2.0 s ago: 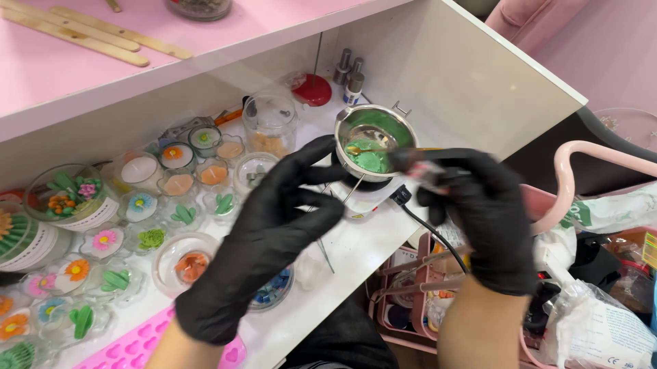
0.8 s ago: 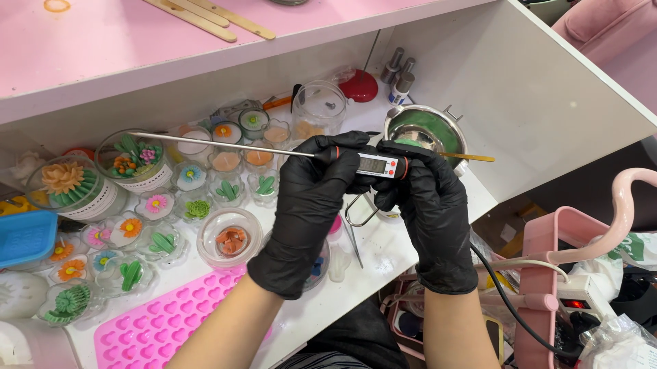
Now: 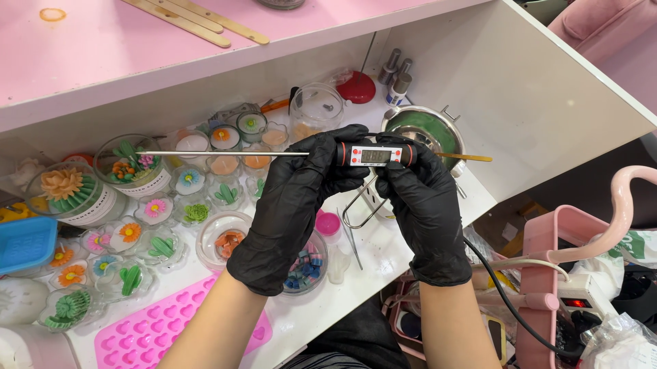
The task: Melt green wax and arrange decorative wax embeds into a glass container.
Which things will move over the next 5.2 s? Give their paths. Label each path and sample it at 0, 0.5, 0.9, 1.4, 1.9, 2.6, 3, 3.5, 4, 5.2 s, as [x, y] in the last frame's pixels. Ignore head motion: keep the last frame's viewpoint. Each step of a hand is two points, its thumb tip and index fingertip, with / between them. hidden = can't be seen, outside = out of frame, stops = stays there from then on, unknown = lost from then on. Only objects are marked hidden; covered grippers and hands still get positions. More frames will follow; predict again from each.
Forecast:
digital probe thermometer: [374, 155] [371, 155] [409, 145] [573, 138] [593, 145] [604, 157] [572, 155] [579, 158] [573, 158] [575, 148]
left hand: [327, 143]/[356, 135] [324, 143]/[354, 132] [355, 169]/[356, 135] [390, 216]/[385, 161] [386, 207]/[384, 155] [381, 209]/[382, 159] [381, 210]/[384, 160] [381, 208]/[383, 156] [377, 207]/[381, 156] [378, 194]/[369, 166]
right hand: [393, 163]/[389, 141] [387, 163]/[386, 141] [442, 143]/[436, 128] [621, 127]/[629, 117] [633, 137]/[643, 123] [648, 149]/outside [609, 150]/[608, 137] [616, 154]/[616, 139] [609, 154]/[606, 141] [613, 142]/[640, 130]

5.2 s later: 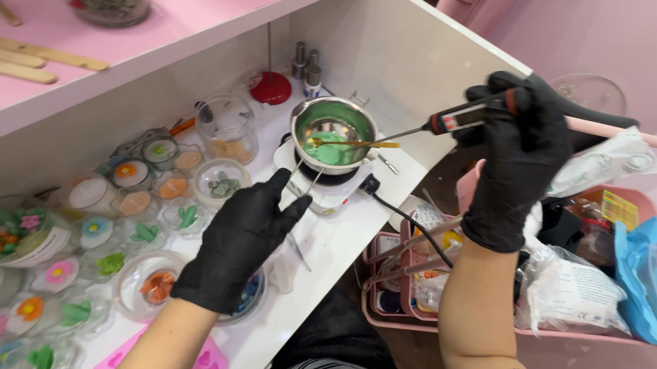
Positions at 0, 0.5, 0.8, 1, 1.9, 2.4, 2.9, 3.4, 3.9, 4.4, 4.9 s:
digital probe thermometer: [462, 118] [460, 145] [459, 165] [473, 168] [494, 171] [432, 169] [400, 154] stops
printed plastic bag of wipes: [573, 292] [573, 292] [573, 292] [573, 292] [573, 292] [573, 292] [573, 292] [573, 292] [573, 292] [559, 266] [563, 260]
left hand: [300, 203]/[287, 175] [266, 213]/[253, 177] [266, 215]/[254, 186] [266, 221]/[250, 193] [267, 229]/[248, 199] [185, 219]/[172, 188] [213, 214]/[205, 182] [353, 276]/[362, 237] [509, 275]/[502, 272] [494, 261]/[493, 261] [503, 265]/[503, 261]
right hand: [492, 106]/[511, 89] [498, 137]/[510, 126] [486, 161]/[498, 150] [510, 167]/[516, 160] [522, 177]/[527, 159] [449, 178]/[455, 172] [410, 158]/[414, 153] [458, 251]/[466, 234] [503, 297]/[514, 282] [506, 288]/[505, 288] [513, 279]/[515, 277]

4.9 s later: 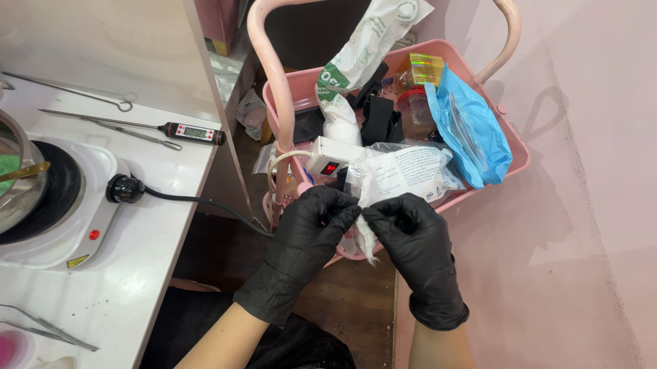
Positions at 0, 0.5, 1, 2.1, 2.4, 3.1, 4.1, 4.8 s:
white cotton wipe: [365, 234] [357, 214] [368, 220] [323, 244] [321, 255] [307, 264] outside outside
printed plastic bag of wipes: [406, 174] [406, 174] [406, 174] [410, 188] [410, 192] [403, 204] [347, 283] [347, 283]
left hand: [353, 214]/[353, 208] [327, 215]/[326, 209] [361, 191]/[354, 186] [319, 227]/[304, 221] [312, 240]/[310, 229] [306, 273]/[298, 251] outside outside
right hand: [373, 219]/[375, 215] [383, 217]/[384, 210] [385, 215]/[387, 215] [336, 186]/[327, 171] [320, 187]/[323, 182] [347, 169]/[347, 167] [214, 363]/[202, 328] outside

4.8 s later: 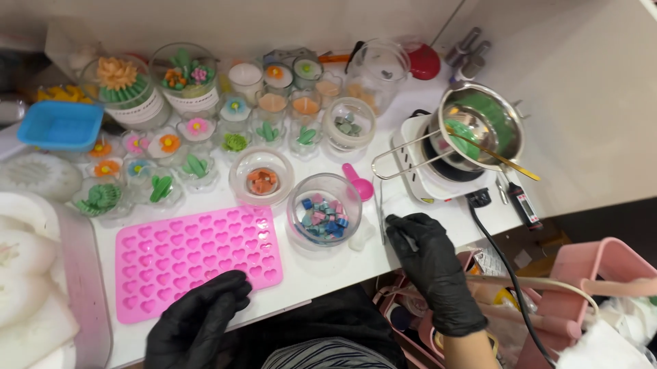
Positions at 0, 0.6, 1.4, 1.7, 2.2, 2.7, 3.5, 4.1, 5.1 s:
white cotton wipe: [400, 210] hidden hidden hidden [372, 233] stops
curved metal tweezers: [381, 213] [392, 197] [401, 184] [392, 190] [421, 209] [389, 228] [314, 238] [241, 249] [214, 271]
small blue square tray: [62, 125] [62, 125] [62, 125] [55, 128] [154, 186] [239, 249] stops
glass jar of colored wax cubes: [323, 212] [323, 212] [323, 212] [323, 212] [323, 212] [323, 212] [323, 212] [214, 238] [209, 265]
left hand: [226, 302]/[231, 279] [257, 290]/[258, 265] outside [12, 147]/[16, 133] [114, 225]/[113, 219] [245, 290]/[235, 240] [292, 281]/[269, 219] [92, 270]/[175, 214] [80, 307]/[138, 221]
right hand: [392, 236]/[389, 222] [378, 219]/[390, 228] [418, 187]/[408, 182] [418, 197]/[406, 188] [446, 202]/[436, 206] [402, 225]/[405, 216] [362, 259]/[362, 231] [244, 263]/[251, 234] [211, 275]/[204, 258]

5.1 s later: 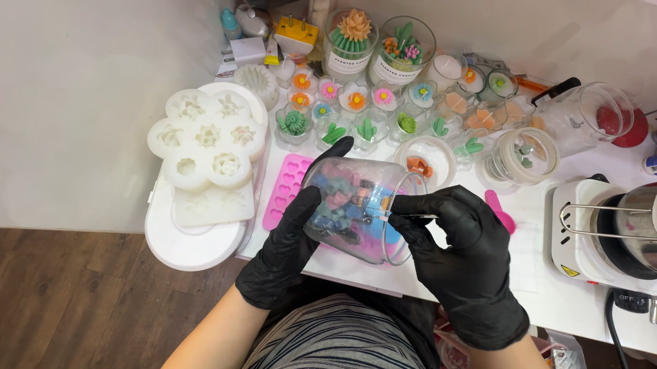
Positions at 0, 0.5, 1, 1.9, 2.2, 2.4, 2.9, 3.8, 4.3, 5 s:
curved metal tweezers: [406, 216] [456, 205] [424, 212] [399, 207] [409, 205] [460, 208] [420, 218] [443, 204] [380, 206] [388, 203]
glass jar of colored wax cubes: [361, 210] [318, 175] [324, 179] [356, 204] [350, 201] [331, 185] [346, 197] [330, 168] [352, 193] [356, 194]
blue wax cube: hidden [395, 199] [388, 212] stops
blue wax cube: hidden hidden hidden hidden hidden [406, 198] [401, 200] [394, 204] stops
left hand: [312, 187]/[343, 147] [274, 174]/[291, 137] [276, 175]/[295, 141] [308, 183]/[338, 149] [297, 181]/[328, 153] [283, 172]/[311, 143] [292, 167]/[330, 145] [276, 152]/[309, 129] [296, 155]/[340, 146] [302, 157]/[344, 147]
right hand: [393, 219]/[405, 201] [456, 207]/[475, 197] [426, 222]/[427, 199] [400, 213]/[402, 201] [425, 204]/[439, 186] [465, 209]/[481, 203] [432, 220]/[435, 198] [464, 209]/[468, 192] [391, 217]/[397, 197] [397, 212]/[393, 197]

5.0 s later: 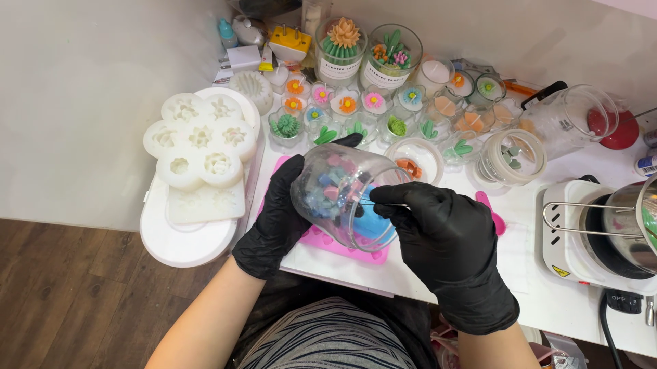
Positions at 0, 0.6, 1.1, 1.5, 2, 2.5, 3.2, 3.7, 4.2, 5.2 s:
curved metal tweezers: [378, 203] [382, 206] [437, 202] [380, 200] [433, 198] [417, 190] [432, 183] [451, 189] [395, 192] [426, 201]
glass jar of colored wax cubes: [349, 196] [345, 192] [325, 175] [349, 190] [315, 167] [354, 178] [333, 162] [343, 165] [373, 180] [319, 157]
blue wax cube: hidden hidden hidden hidden [385, 192] [379, 209] [370, 232] stops
blue wax cube: hidden hidden hidden hidden hidden hidden [375, 176] [349, 224] stops
left hand: [297, 161]/[337, 151] [289, 159]/[329, 151] [272, 156]/[310, 135] [294, 163]/[330, 142] [269, 155]/[297, 124] [305, 158]/[333, 122] [285, 149]/[314, 128] [291, 147]/[317, 122] [325, 155]/[352, 132] [273, 144]/[286, 113]
right hand: [387, 212]/[382, 197] [390, 212]/[383, 196] [448, 212]/[453, 192] [386, 209]/[387, 193] [438, 201]/[444, 188] [418, 198]/[428, 180] [447, 185]/[453, 178] [464, 194]/[473, 182] [406, 200]/[415, 186] [453, 199]/[456, 188]

